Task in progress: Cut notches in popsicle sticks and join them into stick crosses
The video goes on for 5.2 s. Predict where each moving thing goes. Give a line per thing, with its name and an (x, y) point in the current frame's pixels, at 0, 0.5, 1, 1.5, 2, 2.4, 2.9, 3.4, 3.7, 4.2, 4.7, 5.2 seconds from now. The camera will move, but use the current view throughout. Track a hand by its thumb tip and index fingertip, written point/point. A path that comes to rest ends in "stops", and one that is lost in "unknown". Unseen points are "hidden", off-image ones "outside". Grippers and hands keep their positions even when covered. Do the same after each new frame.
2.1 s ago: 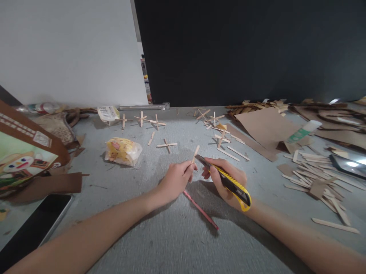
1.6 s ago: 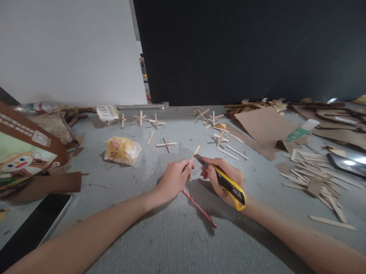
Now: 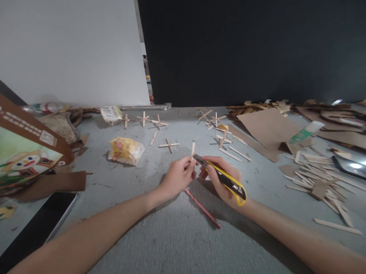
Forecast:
yellow and black utility knife: (222, 177) (220, 177) (217, 177) (222, 167) (222, 164) (226, 179) (222, 183) (220, 182) (216, 180) (217, 185) (220, 180) (220, 175)
wooden popsicle stick: (193, 154) (190, 153) (189, 153) (189, 152) (189, 151) (197, 154) (205, 162) (204, 163) (205, 163) (196, 154) (200, 154) (202, 165)
left hand: (198, 160)/(196, 171) (197, 157)/(194, 166) (195, 156)/(189, 166) (194, 155)/(195, 161) (192, 154)/(194, 160) (197, 161)/(201, 168) (201, 168)/(200, 180) (202, 171)/(208, 174) (200, 172)/(203, 178) (200, 159)/(201, 162) (202, 162)/(203, 167) (203, 166)/(197, 181)
right hand: (207, 166)/(201, 161) (205, 173)/(200, 159) (204, 173)/(196, 158) (209, 163)/(201, 154) (212, 159)/(201, 153) (216, 163)/(209, 162) (208, 165)/(202, 168) (207, 166)/(204, 169) (207, 165)/(204, 168) (204, 169)/(202, 172) (205, 165)/(209, 164) (204, 162)/(205, 165)

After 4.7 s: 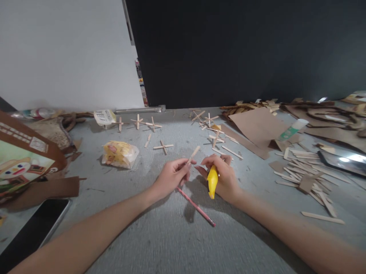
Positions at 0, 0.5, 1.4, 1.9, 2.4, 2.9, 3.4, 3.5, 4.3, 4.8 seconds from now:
yellow and black utility knife: (212, 180) (213, 175) (211, 177) (210, 178) (226, 172) (217, 181) stops
wooden popsicle stick: (193, 155) (195, 165) (194, 167) (194, 167) (182, 151) (190, 157) stops
left hand: (194, 163)/(197, 167) (196, 167)/(191, 182) (193, 167)/(189, 177) (193, 167)/(190, 177) (182, 154)/(184, 159) (188, 162)/(185, 171) (187, 162)/(185, 170) (187, 162)/(185, 170) (183, 167)/(183, 170) (182, 167)/(183, 170)
right hand: (198, 166)/(201, 165) (197, 163)/(198, 166) (198, 164)/(199, 170) (200, 163)/(199, 167) (214, 163)/(204, 158) (202, 172)/(198, 165) stops

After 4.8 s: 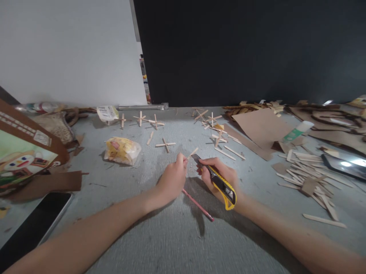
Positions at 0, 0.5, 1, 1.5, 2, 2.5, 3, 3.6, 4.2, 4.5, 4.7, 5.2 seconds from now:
yellow and black utility knife: (218, 180) (217, 181) (219, 179) (216, 181) (218, 181) (221, 181) (218, 182) (216, 180) (213, 179) (215, 179) (209, 184) (211, 180)
left hand: (183, 165)/(185, 168) (184, 162)/(185, 167) (184, 163)/(185, 167) (184, 163)/(184, 168) (185, 162)/(185, 167) (185, 162)/(185, 167) (184, 163)/(184, 168) (186, 159)/(185, 166) (190, 154)/(185, 163) stops
right hand: (202, 170)/(200, 166) (201, 170)/(199, 166) (203, 169)/(200, 164) (201, 170)/(199, 166) (201, 170)/(199, 167) (205, 169)/(202, 164) (203, 169)/(200, 164) (199, 172)/(199, 165) (196, 174)/(198, 164) stops

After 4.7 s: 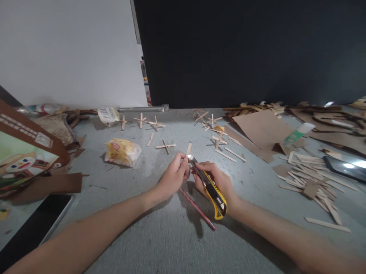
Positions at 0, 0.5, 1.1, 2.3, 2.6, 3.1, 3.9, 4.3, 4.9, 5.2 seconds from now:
yellow and black utility knife: (210, 186) (212, 183) (227, 180) (213, 181) (213, 180) (208, 179) (214, 175) (212, 173) (214, 174) (215, 171)
wooden popsicle stick: (188, 155) (187, 153) (190, 155) (199, 163) (199, 164) (199, 163) (194, 156) (199, 163) (197, 167) (197, 166)
left hand: (192, 157)/(187, 165) (189, 155)/(187, 163) (194, 159)/(192, 165) (198, 174)/(198, 174) (199, 175)/(198, 174) (199, 175)/(197, 173) (195, 160)/(191, 165) (198, 165)/(195, 169) (200, 167)/(194, 173) (199, 165)/(195, 169)
right hand: (196, 176)/(196, 168) (195, 175)/(197, 167) (211, 169)/(208, 164) (200, 168)/(198, 170) (200, 167)/(199, 169) (203, 171)/(199, 171) (203, 163)/(202, 161) (198, 164)/(201, 162) (201, 163)/(202, 166) (204, 161)/(204, 162)

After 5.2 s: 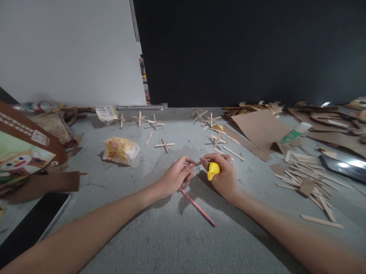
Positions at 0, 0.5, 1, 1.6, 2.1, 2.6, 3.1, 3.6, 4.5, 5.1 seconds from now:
yellow and black utility knife: (213, 170) (207, 179) (207, 177) (203, 180) (192, 174) (196, 179) stops
wooden popsicle stick: (196, 164) (194, 164) (196, 163) (192, 154) (186, 147) (188, 143) (190, 138) (193, 137) (191, 139) (190, 140)
popsicle stick cross: (165, 145) (165, 145) (165, 145) (165, 145) (165, 145) (163, 146) (168, 143) (180, 149) stops
left hand: (197, 164)/(194, 168) (197, 164)/(195, 169) (197, 168)/(197, 171) (188, 158)/(189, 161) (180, 151)/(177, 155) (162, 144)/(163, 141) (165, 145)/(166, 145) (181, 149)/(179, 149) stops
right hand: (203, 160)/(202, 161) (197, 166)/(195, 166) (199, 165)/(198, 166) (199, 167)/(198, 169) (195, 162)/(197, 150) (193, 139)/(192, 150) (195, 143)/(191, 138) (198, 144)/(192, 140) stops

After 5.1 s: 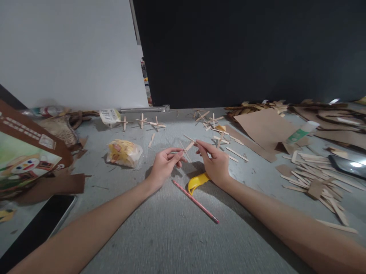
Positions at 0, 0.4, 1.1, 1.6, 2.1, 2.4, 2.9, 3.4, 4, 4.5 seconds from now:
wooden popsicle stick: (193, 142) (191, 150) (185, 148) (184, 148) (195, 142) (190, 142) (184, 152) (190, 140) (189, 151) (192, 148)
popsicle stick cross: (184, 151) (184, 151) (184, 151) (183, 151) (184, 151) (179, 147) (175, 145) (171, 145) (174, 145) (175, 145)
left hand: (185, 152)/(183, 151) (185, 152)/(183, 152) (185, 151)/(183, 151) (185, 151)/(183, 151) (185, 152)/(184, 152) (180, 148)/(178, 148) (175, 149)/(174, 146) (174, 146)/(171, 146) (177, 146)/(173, 141) (178, 146)/(173, 145)
right hand: (199, 147)/(193, 143) (193, 151)/(192, 151) (193, 154)/(190, 154) (192, 154)/(191, 154) (201, 148)/(201, 151) (198, 149)/(200, 150) (191, 155)/(189, 154) (196, 145)/(194, 145) (185, 154)/(188, 160) (189, 150)/(189, 158)

